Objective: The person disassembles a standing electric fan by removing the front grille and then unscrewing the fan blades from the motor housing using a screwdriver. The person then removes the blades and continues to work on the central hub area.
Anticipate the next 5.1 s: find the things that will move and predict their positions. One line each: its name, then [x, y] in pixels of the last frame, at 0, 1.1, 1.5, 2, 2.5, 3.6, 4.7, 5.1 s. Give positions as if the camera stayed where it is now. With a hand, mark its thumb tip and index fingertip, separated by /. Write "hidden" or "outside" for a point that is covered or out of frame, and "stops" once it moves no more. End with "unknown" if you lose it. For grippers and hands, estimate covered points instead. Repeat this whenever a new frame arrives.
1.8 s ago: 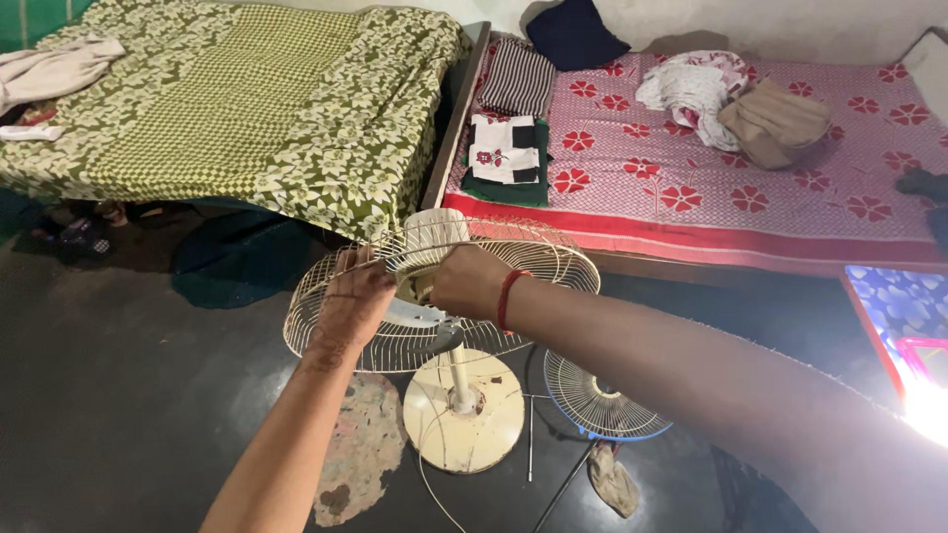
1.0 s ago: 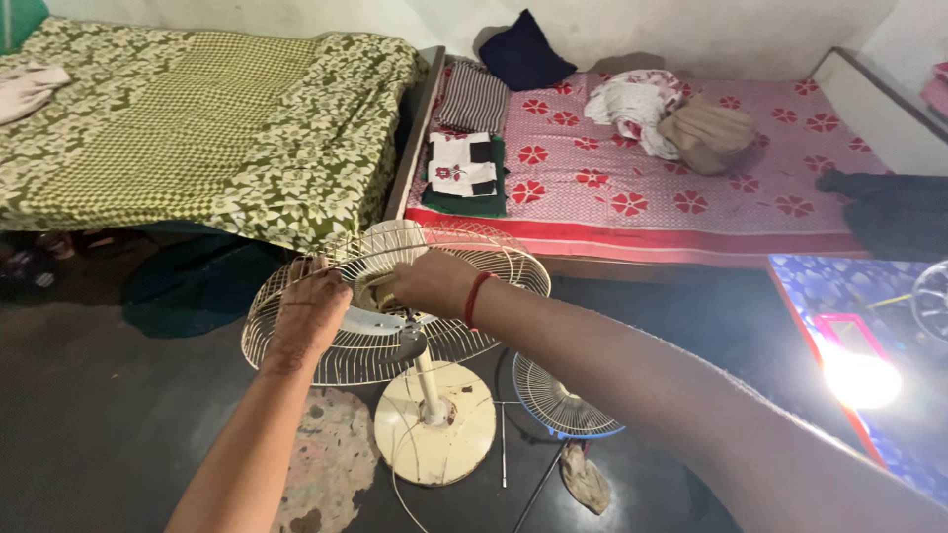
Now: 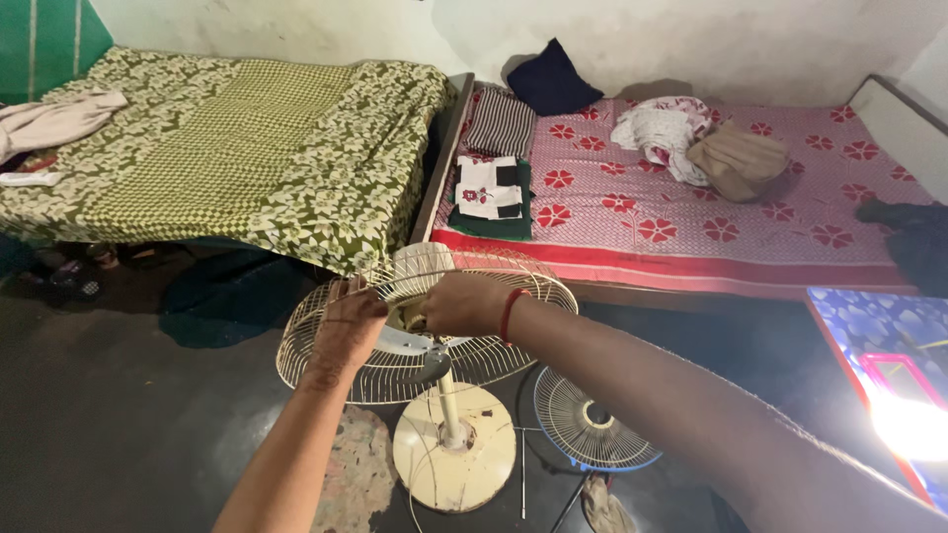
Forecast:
left hand: [372, 311]/[380, 311] [380, 323]/[393, 321] [387, 327]/[398, 309] [380, 315]/[395, 301] [378, 315]/[392, 299] [377, 314]/[391, 294] [388, 300]/[377, 268] [385, 302]/[380, 279]
right hand: [445, 320]/[457, 322] [478, 321]/[478, 323] [474, 322]/[475, 322] [474, 317]/[474, 324] [473, 316]/[470, 320] [443, 329]/[452, 332] [462, 315]/[467, 316] [459, 317]/[463, 319]

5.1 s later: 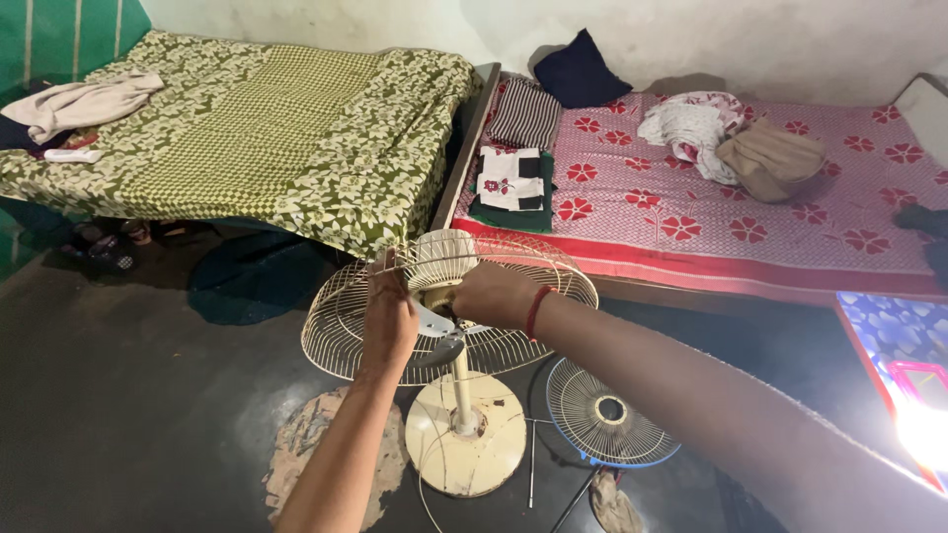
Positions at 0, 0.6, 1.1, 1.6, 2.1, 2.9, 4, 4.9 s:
left hand: [402, 288]/[397, 265] [435, 270]/[429, 274] [431, 274]/[424, 274] [423, 267]/[423, 279] [431, 270]/[430, 282] [406, 286]/[404, 275] [424, 270]/[415, 267] [401, 288]/[392, 271]
right hand: [474, 306]/[478, 309] [464, 308]/[464, 308] [469, 307]/[473, 310] [475, 305]/[476, 306] [484, 317]/[481, 317] [505, 310]/[507, 315] [501, 309]/[505, 316] [486, 311]/[492, 316]

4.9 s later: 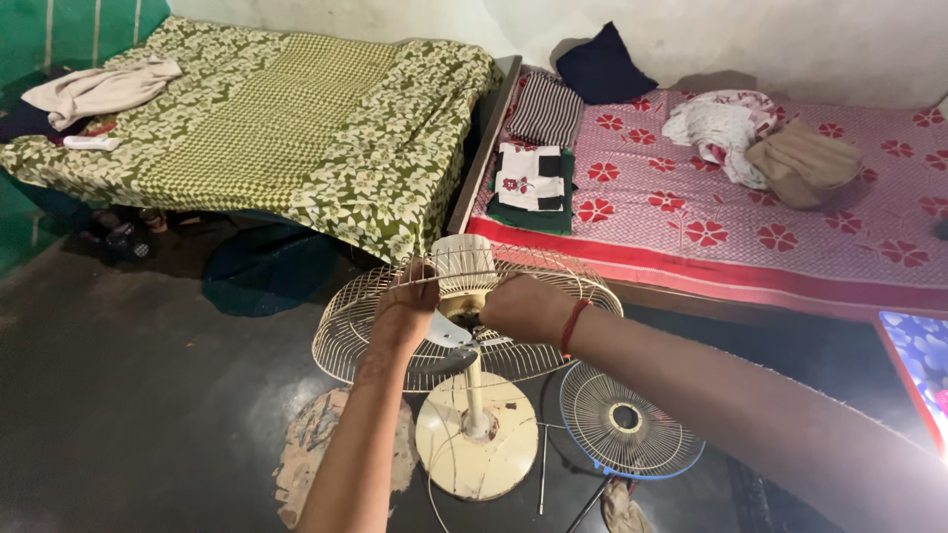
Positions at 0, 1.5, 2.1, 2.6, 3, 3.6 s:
left hand: [416, 286]/[407, 269] [437, 276]/[431, 276] [431, 275]/[425, 276] [431, 295]/[428, 282] [429, 293]/[429, 274] [433, 278]/[430, 279]
right hand: [505, 316]/[511, 321] [507, 320]/[515, 327] [502, 316]/[479, 300] [496, 322]/[504, 328] [502, 321]/[491, 314] [514, 324]/[504, 294]

